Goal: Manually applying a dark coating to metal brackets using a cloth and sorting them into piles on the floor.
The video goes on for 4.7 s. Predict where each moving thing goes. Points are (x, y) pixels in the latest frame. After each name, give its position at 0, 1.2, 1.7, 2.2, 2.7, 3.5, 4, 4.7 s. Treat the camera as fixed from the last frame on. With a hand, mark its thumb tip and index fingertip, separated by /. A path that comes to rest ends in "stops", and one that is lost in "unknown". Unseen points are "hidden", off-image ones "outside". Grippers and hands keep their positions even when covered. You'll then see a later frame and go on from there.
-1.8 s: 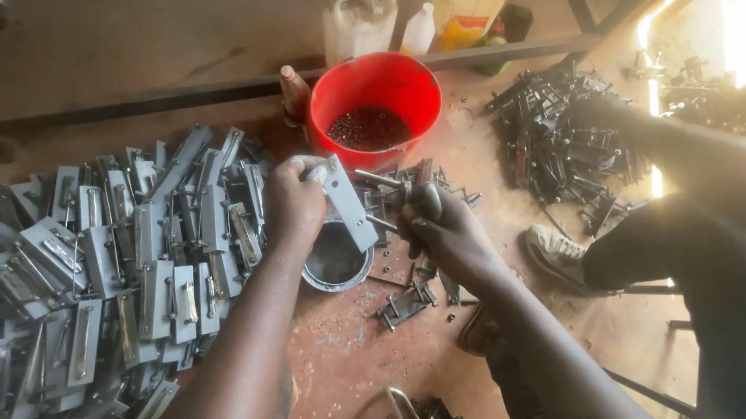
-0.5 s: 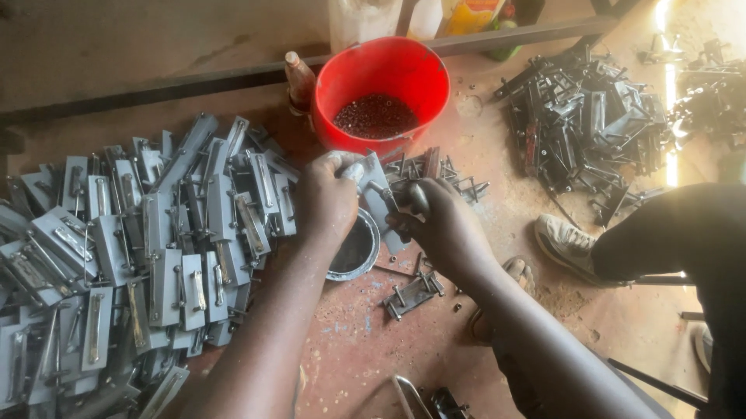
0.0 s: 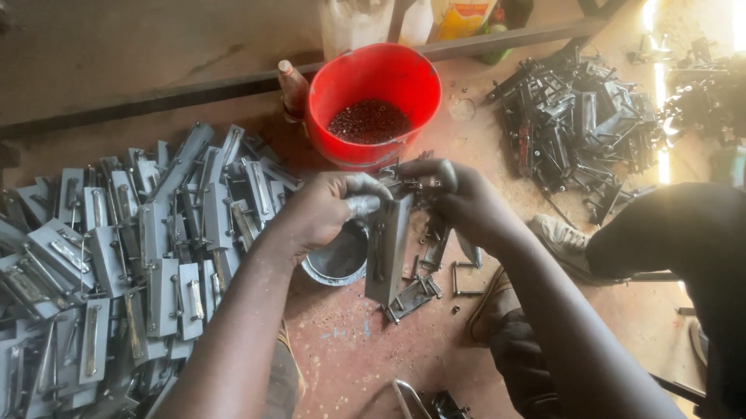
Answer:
grey metal angle bracket: (388, 248) (393, 174) (364, 178) (368, 175) (338, 209) (339, 207) (342, 183) (330, 130)
flat paintbrush: (459, 215) (425, 234) (399, 249) (408, 247) (432, 206) (384, 205) (452, 149) (443, 160)
metal U-bolt with flat crossbar: (380, 250) (394, 205) hidden hidden hidden hidden hidden (317, 159)
left hand: (385, 204)/(394, 193) (383, 176)/(396, 219) (389, 175)/(394, 192) (382, 168)/(390, 194) (343, 225)/(308, 243) (342, 215)/(308, 241) (352, 196)/(321, 212) (359, 181)/(296, 116)
right hand: (434, 202)/(403, 172) (406, 181)/(398, 189) (376, 195)/(378, 192) (378, 204)/(375, 195) (426, 185)/(420, 209) (389, 200)/(383, 191) (448, 144)/(446, 142) (468, 135)/(459, 161)

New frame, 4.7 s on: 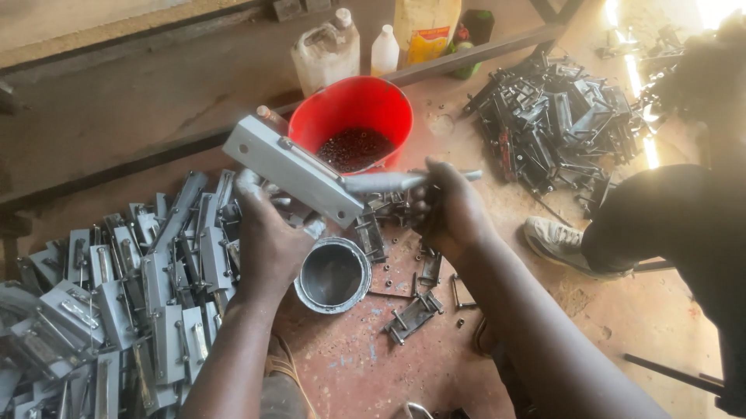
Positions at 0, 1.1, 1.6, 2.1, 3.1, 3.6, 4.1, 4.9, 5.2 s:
grey metal angle bracket: (293, 170) (283, 176) (375, 236) (350, 215) (313, 183) (320, 181) (340, 193) (393, 244) (382, 234)
flat paintbrush: (408, 182) (384, 200) (409, 176) (415, 153) (427, 205) (434, 201) (428, 193) (447, 152) (441, 144)
left hand: (326, 213)/(259, 162) (305, 218)/(253, 180) (362, 278)/(353, 227) (343, 256)/(329, 209) (330, 223)/(285, 171) (337, 224)/(294, 172) (343, 238)/(318, 181) (380, 280)/(372, 231) (367, 270)/(361, 213)
right hand: (427, 156)/(424, 181) (377, 191)/(376, 194) (405, 158)/(407, 176) (417, 134)/(417, 151) (402, 186)/(398, 189) (410, 180)/(405, 182) (418, 152)/(412, 179) (473, 106)/(456, 152) (473, 100)/(458, 140)

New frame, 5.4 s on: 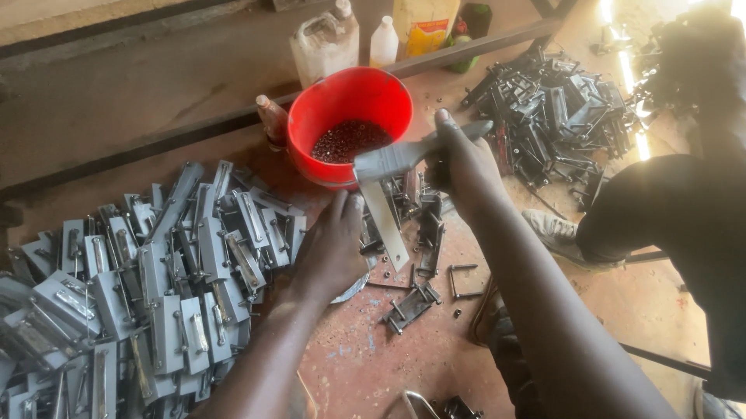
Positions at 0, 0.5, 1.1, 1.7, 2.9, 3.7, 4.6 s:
grey metal angle bracket: (382, 219) (337, 182) (344, 179) (346, 181) (354, 182) (365, 190) (367, 195)
flat paintbrush: (420, 150) (443, 137) (424, 262) (425, 306) (425, 212) (448, 205) (432, 216)
metal U-bolt with flat crossbar: (394, 285) (394, 285) (394, 285) (382, 292) hidden (384, 198) (378, 202)
left hand: (364, 252)/(361, 199) (342, 224)/(317, 173) (341, 216)/(327, 173) (340, 221)/(327, 168) (343, 223)/(331, 175) (353, 231)/(347, 186) (349, 236)/(349, 183)
right hand: (440, 113)/(433, 144) (453, 114)/(437, 130) (402, 263)/(409, 267) (393, 315)/(395, 301) (416, 199)/(405, 185) (406, 176)/(397, 169) (399, 201)/(382, 182)

